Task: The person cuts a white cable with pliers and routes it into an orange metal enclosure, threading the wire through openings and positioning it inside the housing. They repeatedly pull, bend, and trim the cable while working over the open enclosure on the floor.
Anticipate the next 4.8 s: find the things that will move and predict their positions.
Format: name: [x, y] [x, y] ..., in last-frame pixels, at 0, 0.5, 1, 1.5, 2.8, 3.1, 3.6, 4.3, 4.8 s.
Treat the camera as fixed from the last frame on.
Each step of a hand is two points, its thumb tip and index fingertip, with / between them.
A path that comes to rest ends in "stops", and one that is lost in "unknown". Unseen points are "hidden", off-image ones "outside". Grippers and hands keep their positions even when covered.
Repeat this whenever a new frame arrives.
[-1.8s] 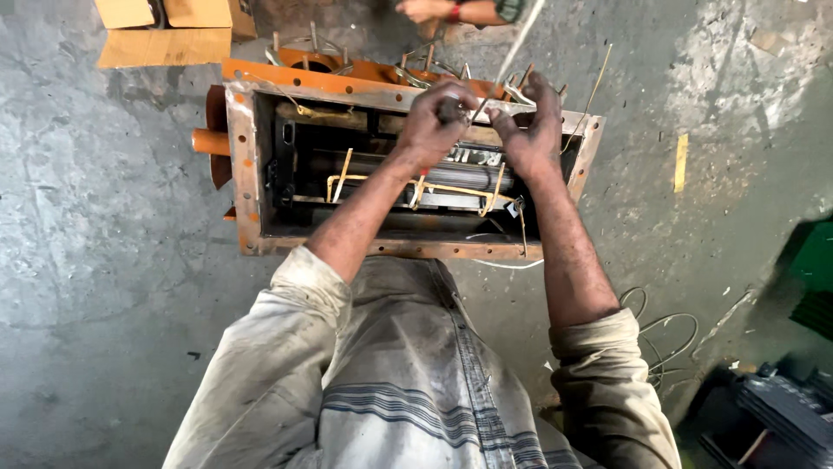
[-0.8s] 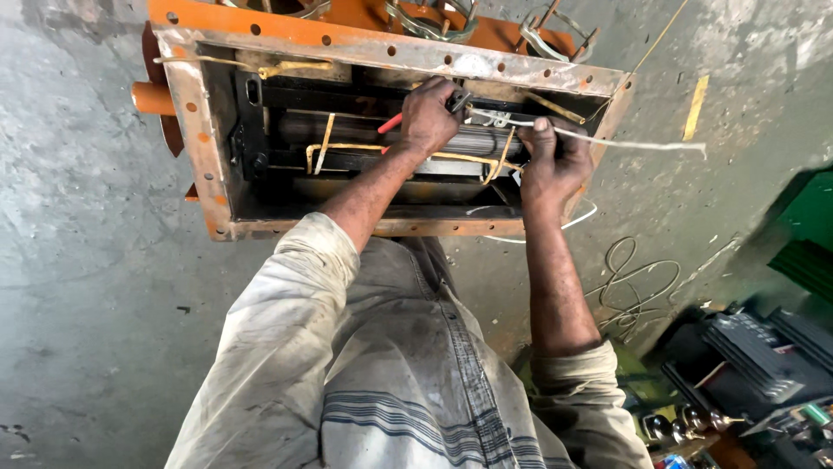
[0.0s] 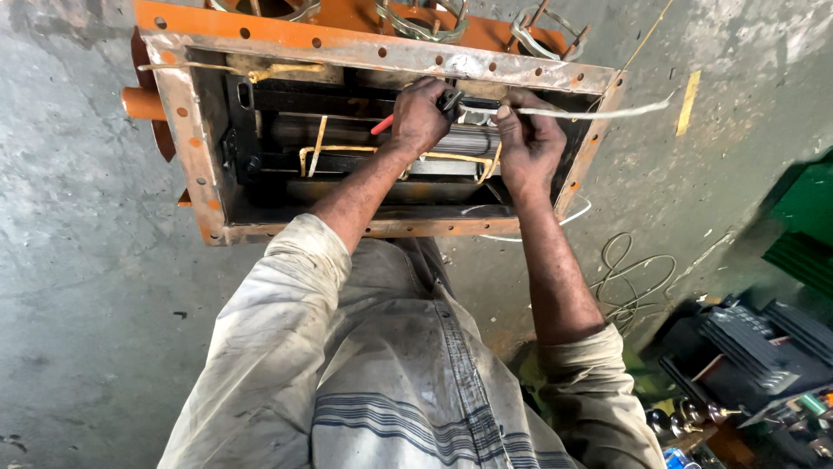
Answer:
red-handled pliers: [416, 113] [416, 113] [419, 108] [403, 99] [388, 95] [413, 115] [433, 260] [453, 335] [484, 273]
short white cable sleeve: [573, 115] [565, 104] [561, 102] [518, 95] [541, 55] [537, 62] stops
left hand: [463, 101]/[459, 90] [458, 95]/[458, 85] [458, 91]/[459, 82] [452, 81]/[459, 63] [465, 75]/[454, 54] [458, 105]/[447, 93] [482, 235]/[461, 231] [498, 301]/[487, 298] [531, 234]/[516, 238]
right hand: [503, 100]/[509, 94] [507, 83]/[518, 69] [520, 83]/[531, 70] [489, 82]/[491, 73] [496, 111]/[537, 75] [495, 201]/[540, 172] [458, 271]/[494, 246] outside [460, 297]/[494, 267]

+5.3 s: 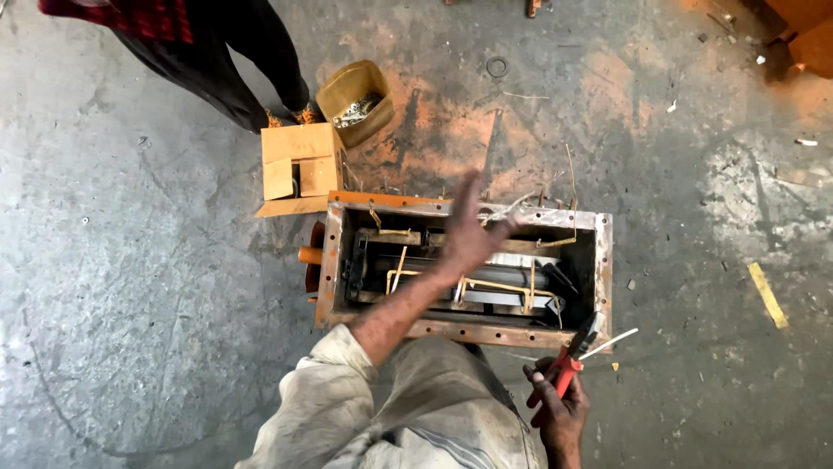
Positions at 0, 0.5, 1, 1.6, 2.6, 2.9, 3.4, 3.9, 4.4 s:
red-handled pliers: [566, 362] [543, 353] [567, 402] outside outside outside outside outside outside
short white cable sleeve: [505, 211] [505, 211] [505, 211] [527, 207] stops
long curved white cable sleeve: [599, 348] [599, 348] [599, 348] [599, 348] [603, 359] [619, 394] [630, 376] outside outside
left hand: [518, 222]/[483, 170] [306, 44]/[320, 62] [482, 184]/[480, 178] [522, 258]/[509, 247] [568, 377]/[573, 361] [572, 364]/[577, 351] [584, 366]/[580, 353] [625, 463]/[620, 453] [622, 372]/[620, 356]
right hand: [539, 376]/[542, 373] [517, 377]/[521, 366] [544, 406]/[543, 395] outside outside outside outside outside/[658, 456] outside

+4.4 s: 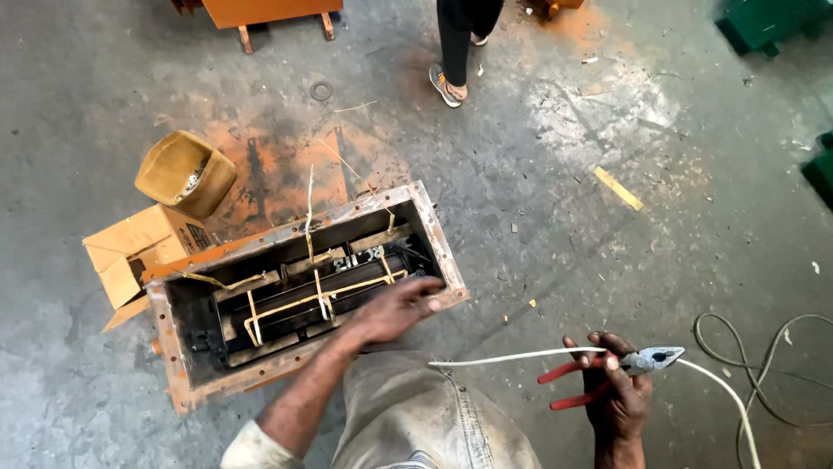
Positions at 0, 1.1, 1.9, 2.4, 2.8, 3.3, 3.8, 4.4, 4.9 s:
red-handled pliers: [612, 370] [540, 265] [495, 224] [472, 203] [485, 188] [465, 192] [466, 203] [448, 203] [442, 193]
long curved white cable sleeve: [651, 357] [582, 194] [552, 118] [509, 110] [501, 95] [467, 114] [465, 130] [446, 125] [431, 118]
thin copper lead wire: [354, 172] [354, 172] [354, 172] [354, 172] [354, 172] [362, 174] [400, 171] stops
left hand: [435, 311]/[438, 298] [534, 262]/[538, 257] [404, 271]/[403, 268] [395, 228]/[391, 226] [394, 228]/[390, 223] [404, 217]/[392, 209] [403, 221]/[398, 201] [406, 216]/[401, 207] [402, 216]/[403, 207]
right hand: [611, 360]/[608, 337] [546, 257]/[523, 236] [434, 211]/[435, 212] [456, 196]/[456, 191] [465, 182]/[469, 177] [439, 183]/[444, 178] [436, 190]/[441, 186] [413, 188]/[419, 182] [410, 181]/[413, 175]

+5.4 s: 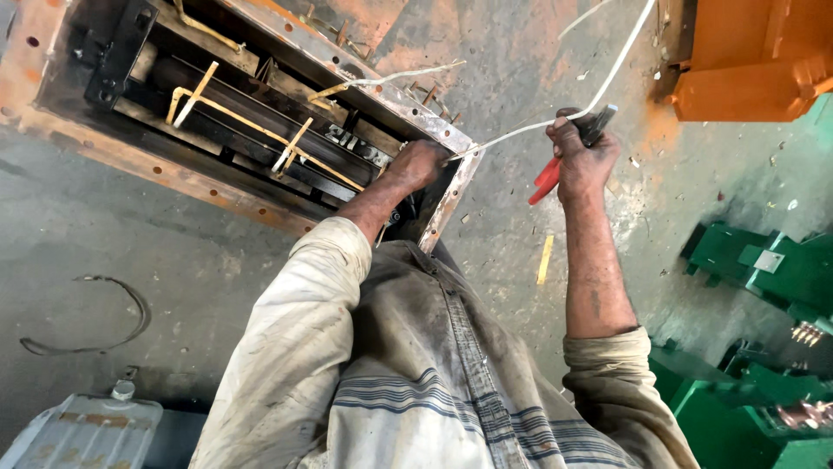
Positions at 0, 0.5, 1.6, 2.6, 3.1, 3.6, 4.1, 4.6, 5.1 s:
red-handled pliers: [573, 152] [577, 142] [523, 251] [460, 283] [441, 281] [426, 275] [419, 278] [438, 313] [400, 334]
long curved white cable sleeve: [608, 81] [609, 59] [574, 168] [488, 186] [480, 193] [470, 211] [446, 216] [467, 257] [447, 285]
thin copper lead wire: [463, 152] [458, 151] [498, 155] stops
left hand: [445, 159]/[457, 155] [448, 157]/[458, 151] [463, 204]/[465, 191] [445, 214]/[445, 219] [440, 226]/[436, 230] [414, 248]/[410, 250] [395, 254]/[393, 249] [425, 313]/[450, 295] [392, 321]/[420, 315]
right hand: [559, 117]/[560, 110] [563, 109]/[560, 101] [518, 226]/[519, 219] [437, 320]/[448, 280] [434, 319]/[434, 284] [413, 307]/[423, 293] [410, 311]/[423, 290] [428, 340]/[441, 309] [394, 356]/[389, 346]

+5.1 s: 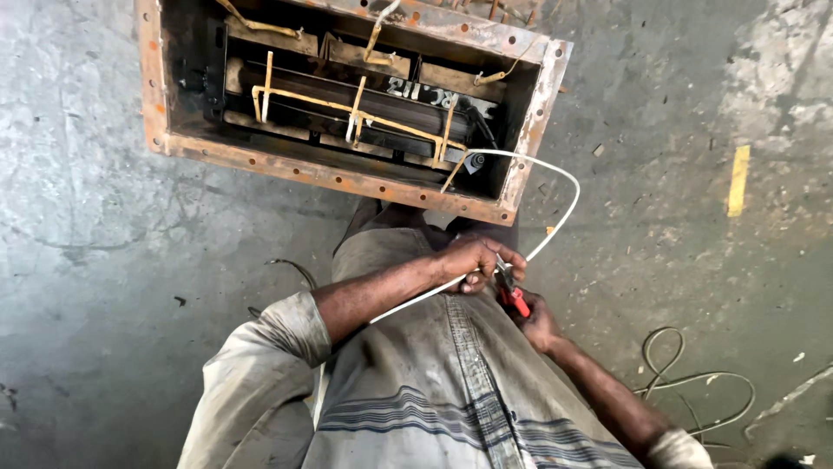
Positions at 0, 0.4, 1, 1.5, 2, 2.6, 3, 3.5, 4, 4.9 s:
red-handled pliers: [512, 289] [508, 278] [545, 300] [543, 305] [534, 307] [527, 284] [532, 294] [523, 293] [577, 331] [585, 305]
long curved white cable sleeve: [557, 228] [545, 213] [560, 226] [553, 232] [574, 233] [546, 200] [564, 219] [538, 208] [545, 234] [489, 148]
straight white cable sleeve piece: hidden hidden hidden hidden hidden hidden hidden hidden [446, 313] [349, 244]
left hand: [484, 274]/[520, 266] [466, 261]/[504, 250] [461, 294]/[521, 276] [462, 317]/[513, 300] [466, 310]/[513, 296] [462, 272]/[509, 253] [460, 291]/[508, 269] [453, 291]/[503, 263] [450, 332]/[443, 313] [360, 266]/[333, 273]
right hand: [506, 313]/[501, 303] [490, 293]/[484, 280] [521, 315]/[535, 268] [514, 335]/[514, 310] [496, 327]/[503, 302] [489, 301]/[485, 277] [499, 315]/[487, 280] [496, 318]/[490, 276] [520, 340]/[521, 301] [542, 306]/[538, 277]

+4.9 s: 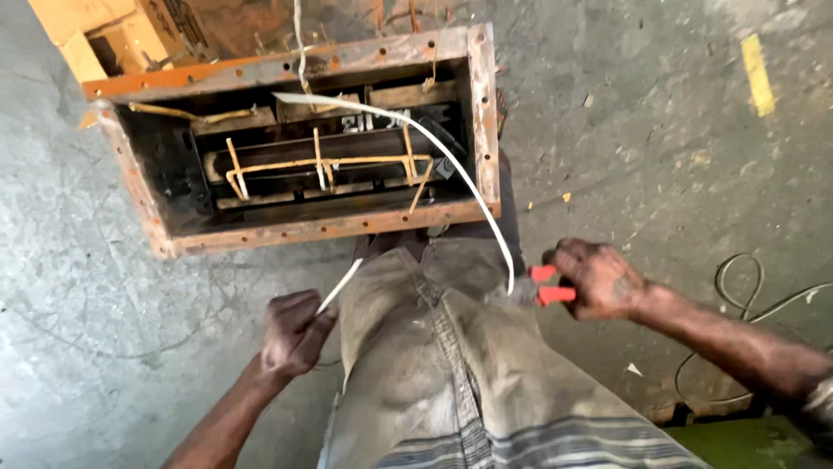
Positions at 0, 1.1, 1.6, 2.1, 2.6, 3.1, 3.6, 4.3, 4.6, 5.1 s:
red-handled pliers: [536, 288] [481, 208] [471, 199] [460, 222] stops
long curved white cable sleeve: [442, 150] [265, 187] [253, 155] [260, 130] [175, 39] outside outside outside outside outside
straight white cable sleeve piece: [338, 287] [333, 213] [343, 200] [382, 192] outside outside outside outside outside outside
thin copper lead wire: [433, 59] [433, 59] [433, 59] [433, 59] [433, 59] outside outside outside [354, 71] [342, 76]
left hand: [354, 304]/[333, 318] [266, 199]/[309, 169] [333, 182]/[352, 157] [349, 166]/[369, 134] [317, 86]/[308, 54] outside outside outside [321, 15]/outside [340, 61]/[325, 51]
right hand: [550, 284]/[534, 257] [482, 225]/[477, 184] [448, 222]/[449, 174] [433, 230]/[425, 223] [560, 83]/[561, 65] outside outside outside [361, 40]/[361, 26] [351, 44]/[344, 9]

